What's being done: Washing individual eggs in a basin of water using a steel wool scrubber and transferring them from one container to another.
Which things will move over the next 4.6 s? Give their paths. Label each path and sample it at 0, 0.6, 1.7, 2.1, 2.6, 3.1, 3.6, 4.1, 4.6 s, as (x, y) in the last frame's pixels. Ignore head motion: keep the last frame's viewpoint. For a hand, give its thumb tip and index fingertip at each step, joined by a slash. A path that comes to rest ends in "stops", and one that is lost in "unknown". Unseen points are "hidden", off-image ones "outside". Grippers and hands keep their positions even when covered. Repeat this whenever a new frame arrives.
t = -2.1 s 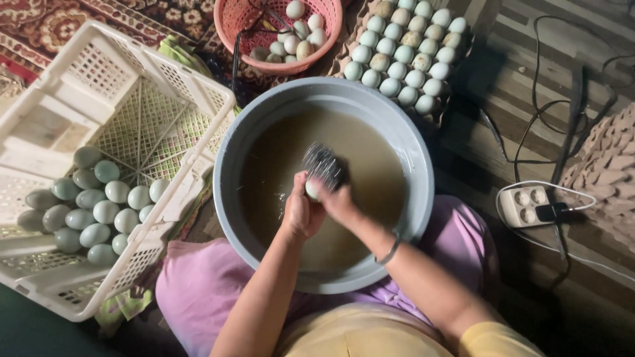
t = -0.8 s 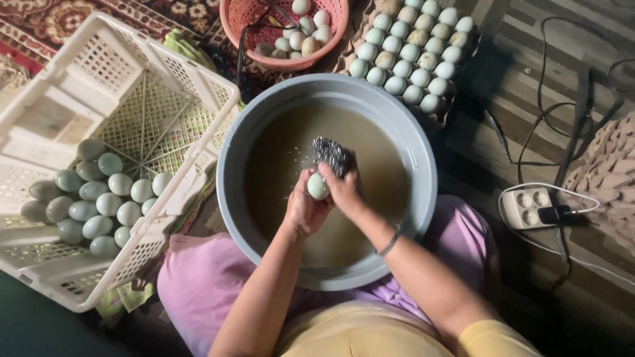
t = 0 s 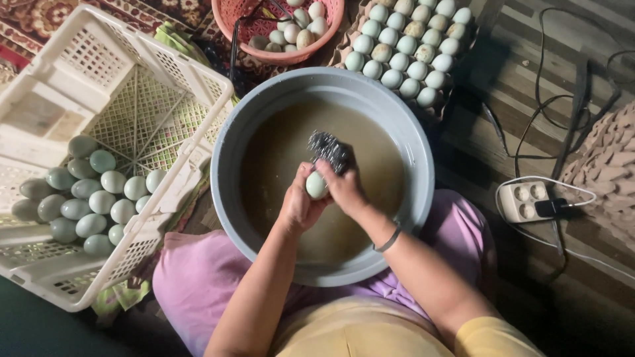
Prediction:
steel wool scrubber: (328, 151) (337, 150) (325, 156) (333, 150) (334, 154) (318, 166) (332, 156) (334, 155) (341, 156)
left hand: (308, 165)/(318, 172) (298, 164)/(325, 169) (305, 164)/(321, 168) (311, 167)/(319, 173) (308, 165)/(321, 160) (302, 166)/(319, 167) (312, 166)/(315, 160) (310, 169)/(316, 163) (294, 164)/(311, 169)
right hand: (316, 160)/(328, 150) (332, 153)/(347, 145) (314, 166)/(329, 157) (322, 157)/(331, 150) (333, 173)/(346, 145) (309, 174)/(325, 158) (318, 162)/(329, 154) (323, 160)/(337, 150) (318, 165)/(335, 158)

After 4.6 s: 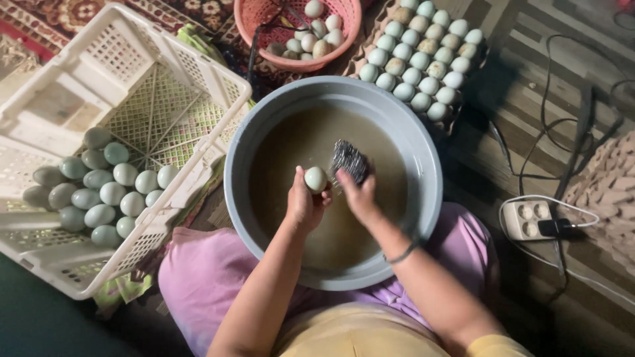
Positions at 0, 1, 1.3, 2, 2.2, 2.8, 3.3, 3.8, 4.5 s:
pale blue-green egg: (316, 178) (320, 189) (327, 189) (322, 182) (323, 182) (323, 181) (323, 180) (324, 183) (326, 188)
steel wool scrubber: (348, 162) (337, 168) (348, 152) (335, 157) (326, 173) (328, 172) (340, 167) (339, 154) (341, 158)
left hand: (301, 166)/(318, 173) (316, 171)/(324, 172) (319, 168)/(331, 171) (311, 163)/(328, 169) (313, 164)/(327, 171) (314, 166)/(327, 173) (312, 164)/(331, 175) (314, 167)/(330, 172) (317, 170)/(325, 176)
right hand: (326, 169)/(342, 164) (326, 171)/(328, 172) (337, 153)/(344, 153) (322, 169)/(334, 160) (320, 174)/(338, 163) (325, 172)/(331, 170) (333, 159)/(353, 150) (329, 161)/(345, 156) (327, 163)/(336, 158)

